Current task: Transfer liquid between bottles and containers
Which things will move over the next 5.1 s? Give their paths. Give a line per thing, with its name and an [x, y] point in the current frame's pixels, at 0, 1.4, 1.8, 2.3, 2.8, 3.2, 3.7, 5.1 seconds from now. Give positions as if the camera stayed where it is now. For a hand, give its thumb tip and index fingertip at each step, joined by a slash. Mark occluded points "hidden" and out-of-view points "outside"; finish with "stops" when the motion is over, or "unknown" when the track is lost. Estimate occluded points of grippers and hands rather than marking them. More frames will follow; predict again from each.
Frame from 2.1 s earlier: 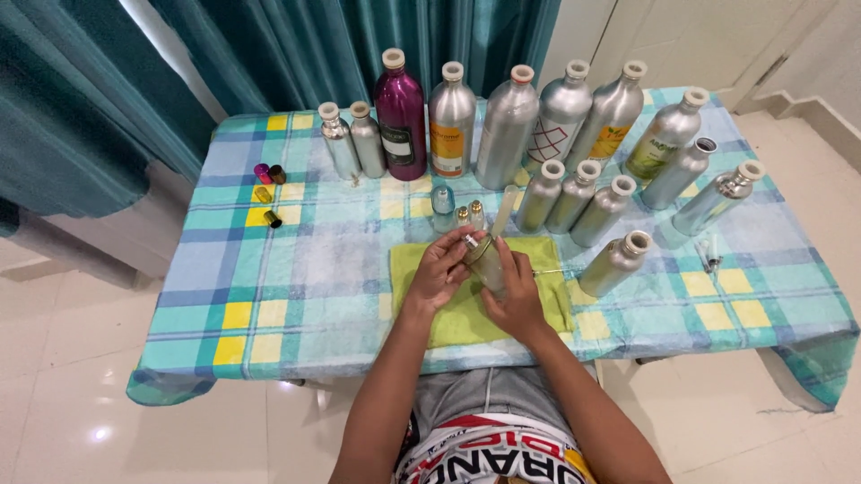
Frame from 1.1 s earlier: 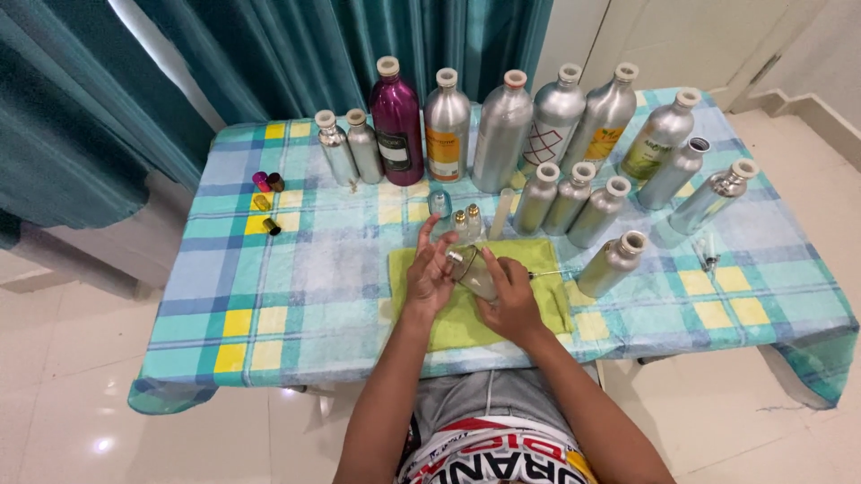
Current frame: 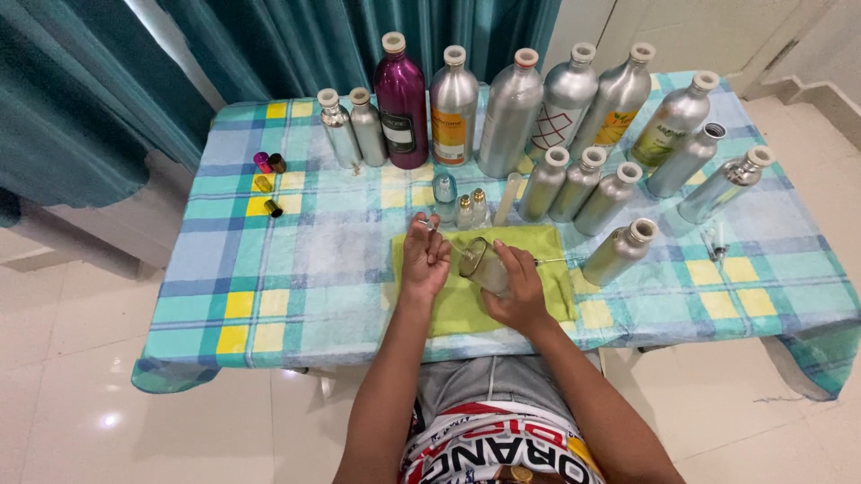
clear glass perfume bottle: [486, 268] [543, 247] [553, 245] [555, 241] [520, 246] [469, 220] [463, 242] [467, 234]
left hand: [418, 223]/[423, 216] [402, 216]/[417, 209] [406, 221]/[426, 213] [407, 222]/[432, 221] [434, 223]/[444, 231] [430, 217]/[444, 230] [463, 218]/[459, 211] [467, 229]/[454, 228]
right hand: [487, 279]/[495, 240] [516, 257]/[551, 232] [525, 249]/[555, 234] [532, 249]/[554, 237] [499, 255]/[527, 229] [439, 237]/[483, 203] [451, 260]/[473, 215] [489, 214]/[487, 200]

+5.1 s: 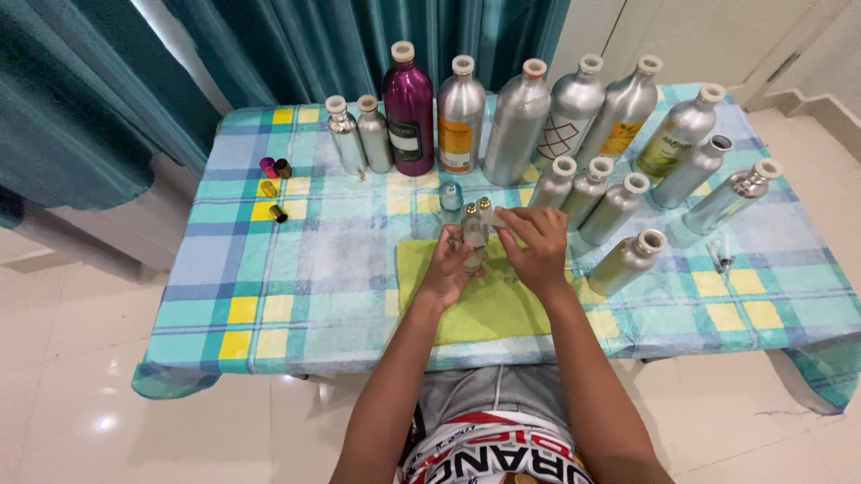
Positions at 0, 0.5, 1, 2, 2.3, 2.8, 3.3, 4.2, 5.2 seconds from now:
left hand: [475, 238]/[461, 237] [479, 246]/[463, 240] [481, 250]/[464, 241] [482, 250]/[464, 242] [483, 252]/[465, 241] [484, 252]/[465, 242] [484, 252]/[465, 242] [437, 220]/[464, 241] [414, 222]/[462, 241]

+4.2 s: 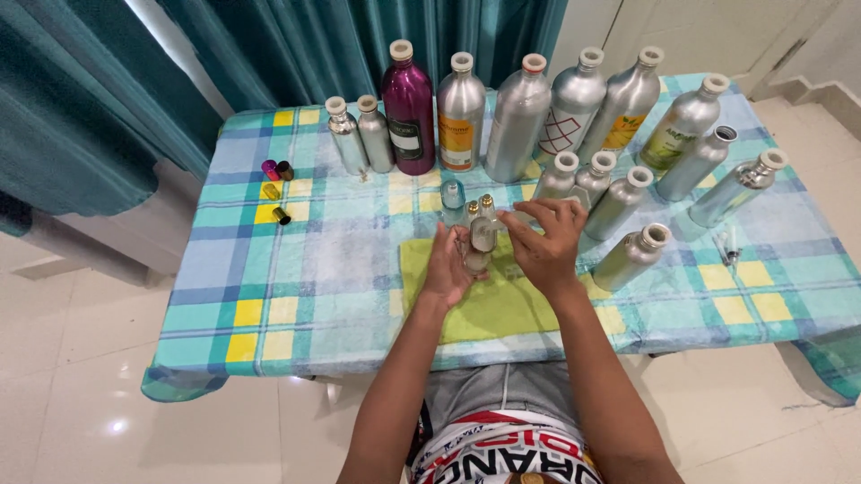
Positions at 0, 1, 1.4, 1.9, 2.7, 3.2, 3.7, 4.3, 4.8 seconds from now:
left hand: [439, 220]/[467, 239] [416, 222]/[465, 240] stops

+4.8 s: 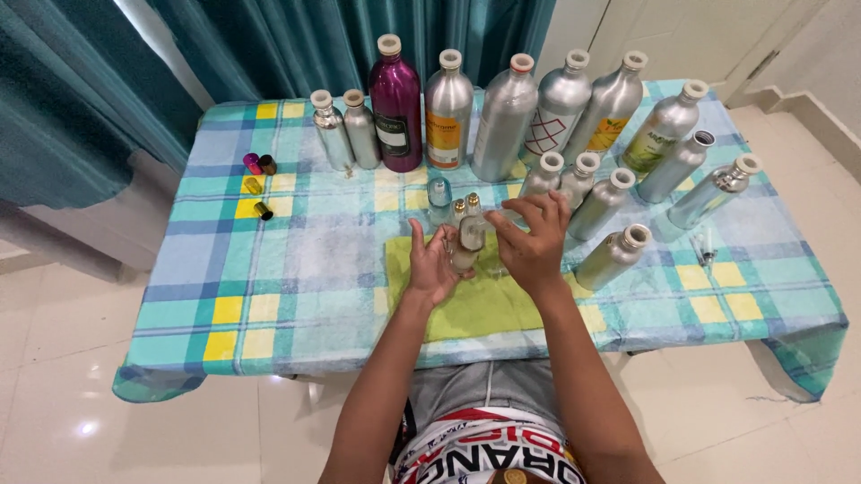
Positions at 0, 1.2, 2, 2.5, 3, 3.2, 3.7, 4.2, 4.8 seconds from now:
clear glass perfume bottle: [470, 243] [462, 244] [469, 248] [461, 256] stops
slim translucent measuring tube: [507, 215] [511, 192] [506, 206] stops
left hand: [405, 220]/[451, 239] [451, 228]/[452, 235] [426, 217]/[449, 244] [411, 223]/[438, 222] [424, 230]/[442, 234] [428, 230]/[441, 234] [450, 237]/[432, 248] [434, 234]/[420, 228] [420, 241]/[420, 234]
right hand: [498, 213]/[483, 213] [501, 209]/[529, 171] [446, 269]/[469, 235] [438, 275]/[456, 242] stops

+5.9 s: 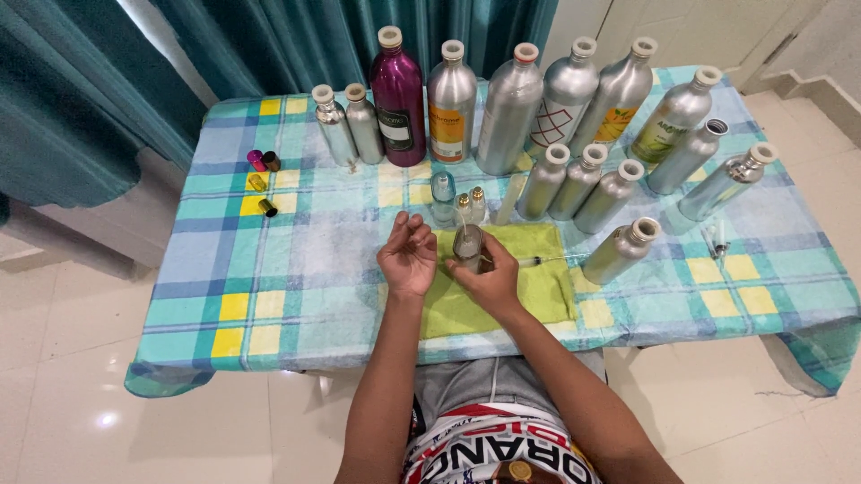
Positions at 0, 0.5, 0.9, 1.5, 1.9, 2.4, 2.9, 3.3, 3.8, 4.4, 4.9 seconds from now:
silver spray pump with dip tube: [408, 230] [408, 230] [407, 229] [406, 230] [413, 232] [423, 235] [450, 233] [459, 233] [458, 238] [456, 244] [456, 237]
left hand: [405, 226]/[400, 221] [411, 233]/[400, 227] [411, 237]/[398, 227] [413, 245]/[401, 229] [415, 240]/[414, 228] [411, 226]/[425, 224] [449, 212]/[458, 225] [461, 239]/[453, 225] [458, 235]/[462, 226] [460, 241]/[458, 231] [459, 238]/[454, 217]
right hand: [448, 263]/[469, 232] [450, 262]/[470, 233] [450, 261]/[472, 232] [450, 262]/[474, 231] [450, 262]/[474, 230] [447, 268]/[466, 230] [446, 271]/[460, 235] [451, 267]/[463, 237] [453, 270]/[463, 240] [446, 273]/[458, 247] [447, 271]/[460, 236]

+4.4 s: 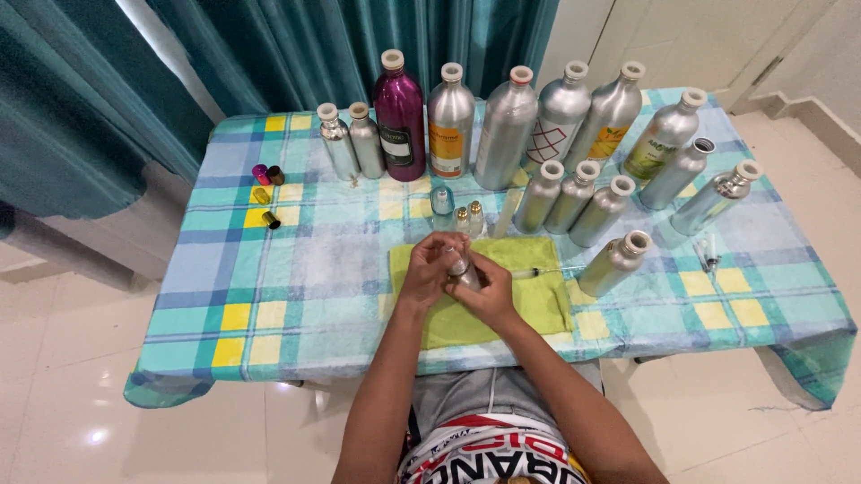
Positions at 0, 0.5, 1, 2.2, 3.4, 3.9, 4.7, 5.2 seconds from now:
clear glass perfume bottle: [464, 270] [463, 267] [468, 256] [452, 267] [408, 219] [415, 212] stops
silver spray pump with dip tube: [455, 255] [455, 249] [468, 243] [449, 260] [403, 205] [412, 199] stops
left hand: [459, 252]/[457, 243] [458, 250]/[453, 230] [416, 236]/[425, 221] [447, 272]/[448, 241] [425, 224]/[419, 215] [430, 222]/[415, 199] [417, 220]/[407, 229] [443, 241]/[423, 252]
right hand: [445, 284]/[457, 258] [445, 282]/[459, 248] [453, 272]/[467, 242] [443, 291]/[463, 231] [440, 290]/[483, 223] [442, 289]/[481, 225] [446, 281]/[462, 235] [530, 233]/[531, 220]

